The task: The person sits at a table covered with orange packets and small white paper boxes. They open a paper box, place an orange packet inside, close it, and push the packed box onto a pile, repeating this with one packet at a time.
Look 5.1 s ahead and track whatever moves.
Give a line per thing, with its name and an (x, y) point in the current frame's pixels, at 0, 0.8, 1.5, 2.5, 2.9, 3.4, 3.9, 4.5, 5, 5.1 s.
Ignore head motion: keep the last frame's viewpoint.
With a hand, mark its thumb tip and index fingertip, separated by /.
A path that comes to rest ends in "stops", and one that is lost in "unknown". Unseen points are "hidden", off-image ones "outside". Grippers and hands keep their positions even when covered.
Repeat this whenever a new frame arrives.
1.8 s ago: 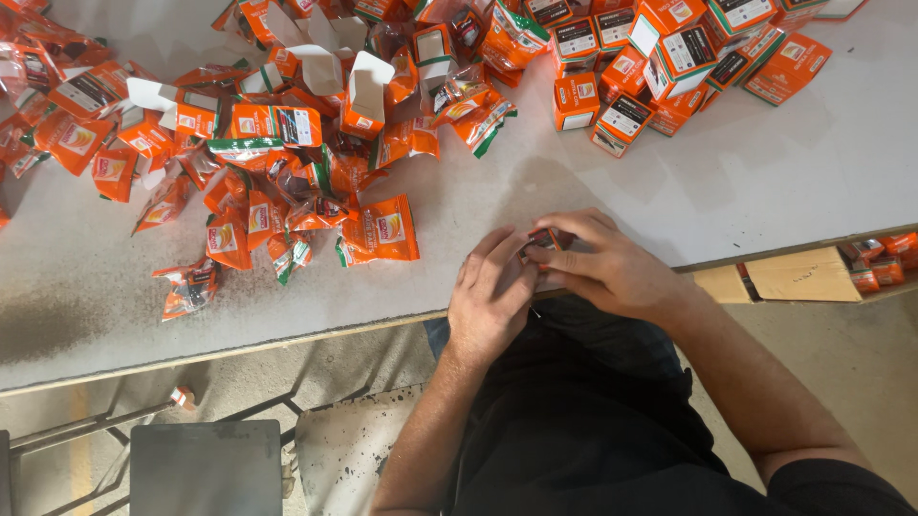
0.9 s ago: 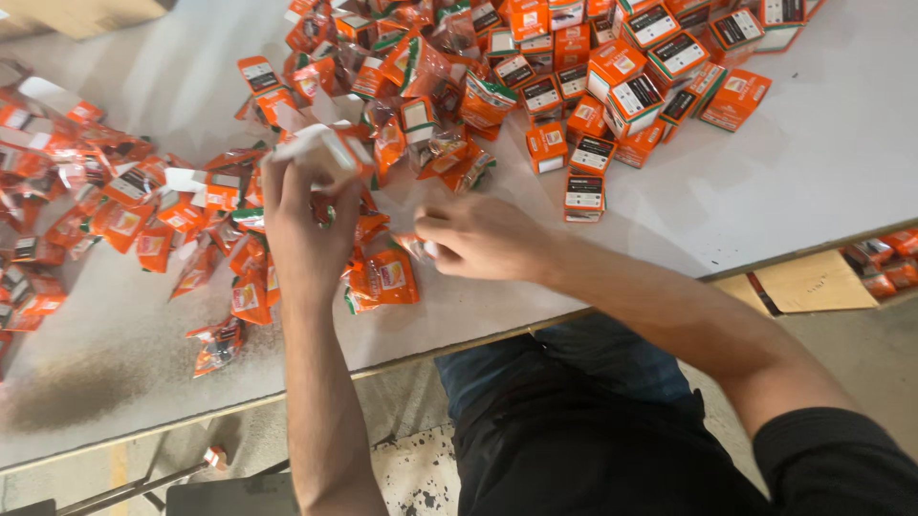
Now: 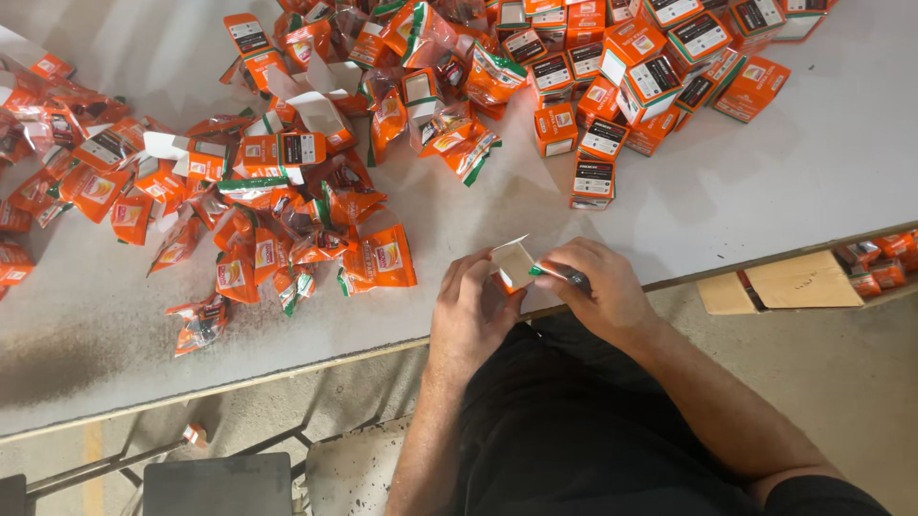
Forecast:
small orange paper box: (512, 268) (523, 275) (520, 274) (523, 261) (524, 263) (525, 255) (529, 267) (531, 267) (562, 143) (562, 146)
orange plastic packet: (556, 272) (568, 257) (560, 264) (530, 266) (525, 266) hidden hidden hidden hidden hidden
left hand: (520, 293)/(489, 261) (522, 301)/(501, 277) (529, 309)/(497, 284) (537, 290)/(516, 249) (525, 295)/(511, 261) (528, 292)/(525, 263) (529, 293)/(503, 276) (525, 299)/(525, 279) (439, 178)/(438, 131) (449, 140)/(437, 117)
right hand: (545, 282)/(549, 262) (544, 251)/(548, 237) (541, 253)/(542, 240) (535, 284)/(534, 252) (532, 289)/(533, 253) (541, 292)/(531, 255) (539, 290)/(531, 261) (542, 298)/(539, 274) (548, 176)/(557, 152) (532, 197)/(536, 163)

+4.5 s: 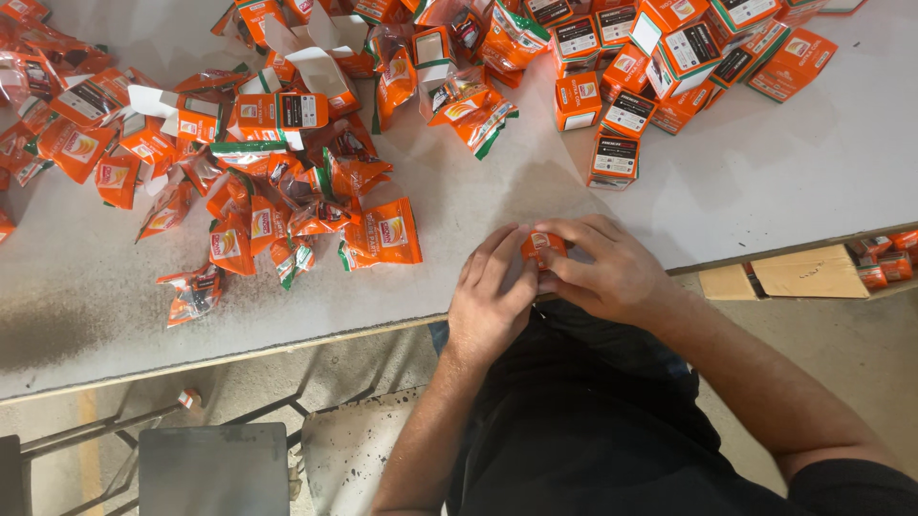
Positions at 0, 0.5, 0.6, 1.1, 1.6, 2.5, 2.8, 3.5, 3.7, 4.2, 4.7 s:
small orange paper box: (542, 248) (584, 117) stops
small orange paper box: (433, 53) (433, 53) (433, 53) (433, 53) (433, 53) (456, 74) (463, 80) (525, 252) (524, 248) (519, 243) (528, 247)
orange plastic packet: (458, 99) (458, 99) (468, 111) (517, 171) (566, 230) (565, 239) (566, 239) (568, 238) (578, 259) (554, 257) (530, 255)
left hand: (532, 281)/(533, 260) (447, 150)/(449, 98) (460, 108)/(448, 82) (469, 152)/(452, 123) (534, 259)/(533, 179) (452, 56)/(453, 47) (443, 121)/(440, 98) (540, 281)/(500, 256) (547, 276)/(519, 225) (539, 278)/(514, 222) (539, 273)/(508, 240)
right hand: (550, 280)/(549, 255) (563, 152)/(576, 126) (546, 174)/(553, 137) (491, 213)/(488, 147) (541, 210)/(547, 155) (523, 308)/(521, 273) (550, 266)/(524, 239) (543, 241)/(556, 219) (571, 278)/(577, 239) (544, 276)/(527, 254) (539, 272)/(533, 244)

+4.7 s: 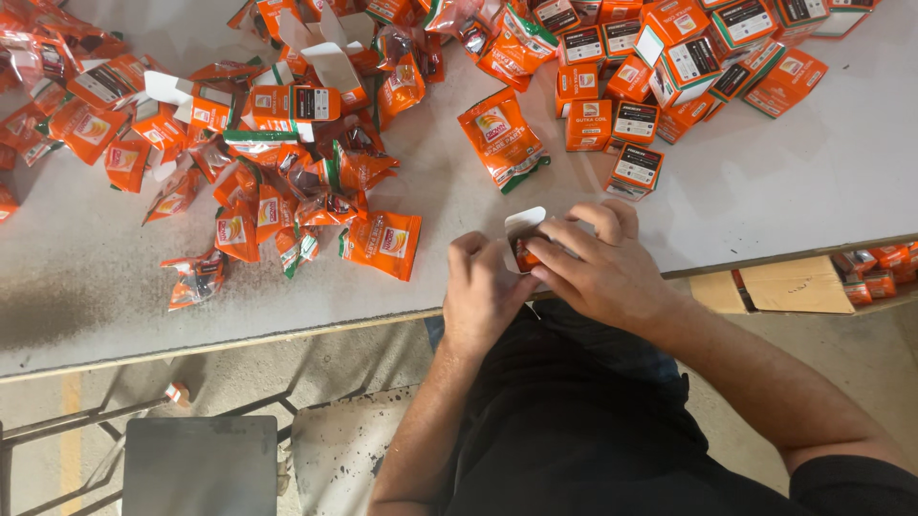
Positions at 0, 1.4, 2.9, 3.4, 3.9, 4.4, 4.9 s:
small orange paper box: (528, 247) (527, 262) (599, 168) stops
small orange paper box: (336, 76) (336, 76) (339, 22) (540, 261) (545, 251) (522, 252) (536, 245)
orange plastic packet: (502, 139) (502, 139) hidden (593, 261) (580, 252) (571, 264) (559, 258)
left hand: (537, 275)/(508, 240) (530, 280)/(509, 242) (368, 58)/(344, 42) (537, 295)/(522, 252) (542, 280)/(525, 253) (536, 264)/(519, 223) (541, 268)/(529, 236)
right hand: (537, 273)/(533, 244) (536, 273)/(522, 247) (492, 229)/(495, 194) (551, 247)/(568, 207) (543, 245)/(569, 219) (560, 273)/(552, 234) (566, 256)/(543, 236)

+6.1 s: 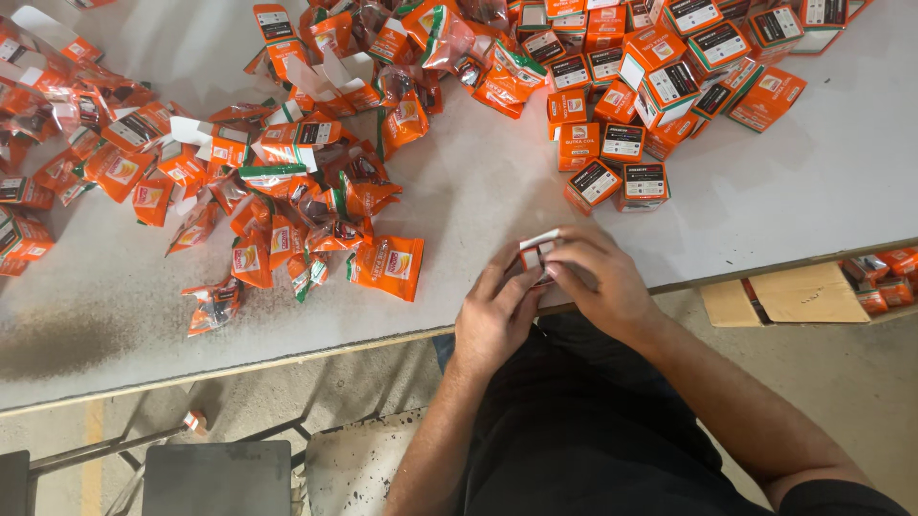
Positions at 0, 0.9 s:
right hand: (550, 272)/(553, 248) (565, 295)/(561, 278)

